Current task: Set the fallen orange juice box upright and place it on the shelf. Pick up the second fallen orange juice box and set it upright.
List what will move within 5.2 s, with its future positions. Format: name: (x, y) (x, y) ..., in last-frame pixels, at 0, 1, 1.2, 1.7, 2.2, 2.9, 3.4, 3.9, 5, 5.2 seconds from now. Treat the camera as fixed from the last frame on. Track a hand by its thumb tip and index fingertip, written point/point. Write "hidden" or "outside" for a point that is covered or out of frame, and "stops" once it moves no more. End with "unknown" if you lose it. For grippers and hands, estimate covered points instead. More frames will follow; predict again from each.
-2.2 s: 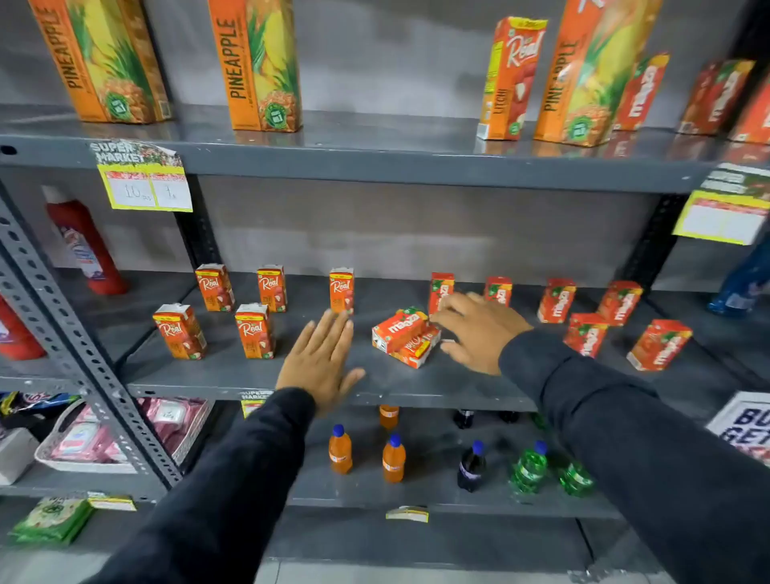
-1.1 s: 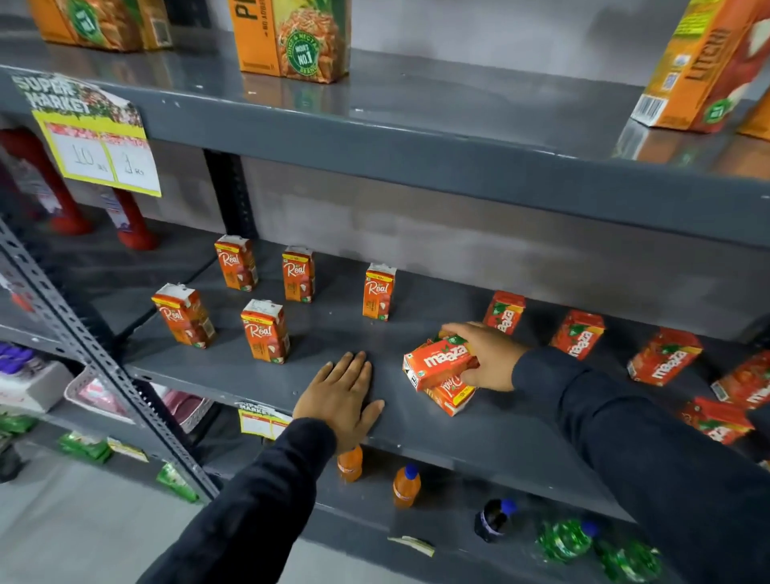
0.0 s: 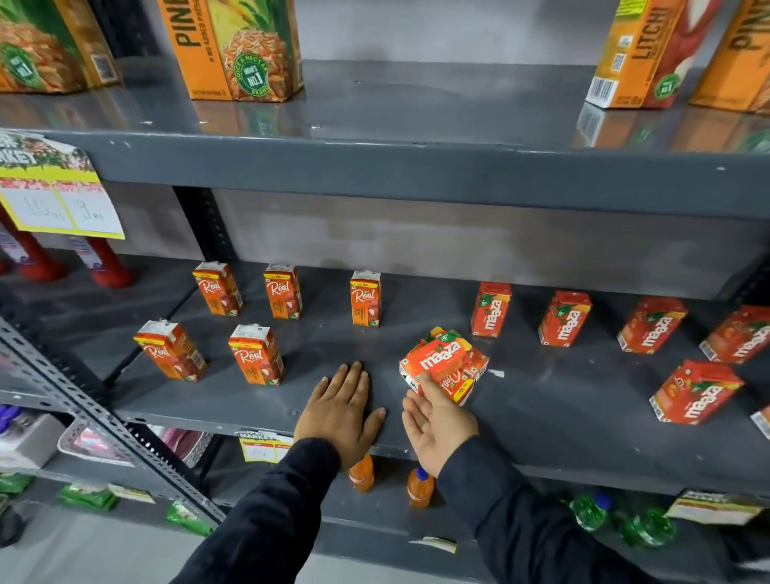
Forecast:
red-orange Maaza juice box: (434, 358) (540, 392) (617, 386) (585, 383) (596, 381) stops
red-orange Maaza juice box: (474, 360) (474, 360) (474, 360) (474, 360) (474, 360) (457, 349) (450, 356) (483, 345) (498, 372) (499, 371)
right hand: (420, 371)/(411, 387) (544, 443)/(535, 419) (583, 424)/(592, 406) (586, 412)/(590, 397) (599, 436)/(610, 411) (459, 356)/(475, 367) (452, 372)/(467, 371) (483, 383)/(475, 365) (497, 398)/(502, 393) (498, 398)/(505, 392)

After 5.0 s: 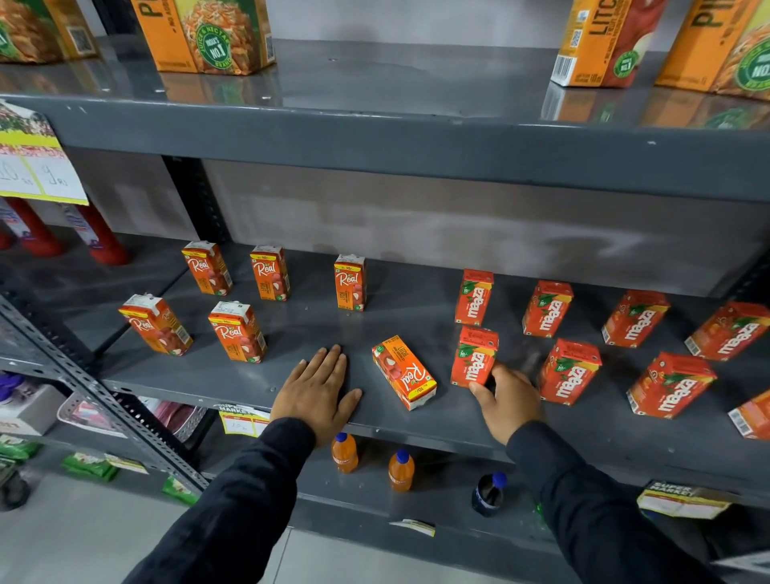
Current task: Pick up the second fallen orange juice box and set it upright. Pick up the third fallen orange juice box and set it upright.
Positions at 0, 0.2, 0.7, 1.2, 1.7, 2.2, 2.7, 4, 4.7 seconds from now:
orange Real juice box: (404, 372) (404, 372) (404, 372) (405, 370) (408, 370) (375, 399) (374, 371) (332, 342) (326, 342)
left hand: (359, 387)/(342, 349) (359, 388)/(341, 349) (359, 388)/(342, 348) (315, 386)/(301, 348) stops
right hand: (472, 384)/(478, 380) (473, 384)/(481, 379) (448, 419)/(459, 399) (390, 397)/(422, 399) (422, 359)/(427, 345) (368, 421)/(364, 385) (355, 403)/(362, 366) (326, 365)/(338, 344) (439, 410)/(471, 395)

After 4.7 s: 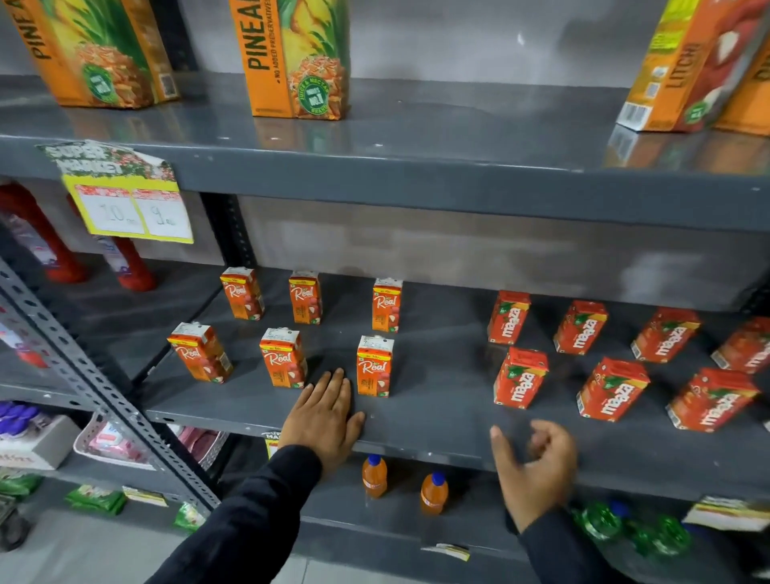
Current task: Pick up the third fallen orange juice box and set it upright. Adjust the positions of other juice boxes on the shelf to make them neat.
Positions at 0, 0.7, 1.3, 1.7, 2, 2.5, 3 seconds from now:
right hand: (490, 431)/(523, 415) (491, 399)/(522, 401) (574, 416)/(641, 403) (581, 413)/(619, 417) (580, 414)/(620, 416) (677, 425)/(754, 419) (675, 425)/(720, 436)

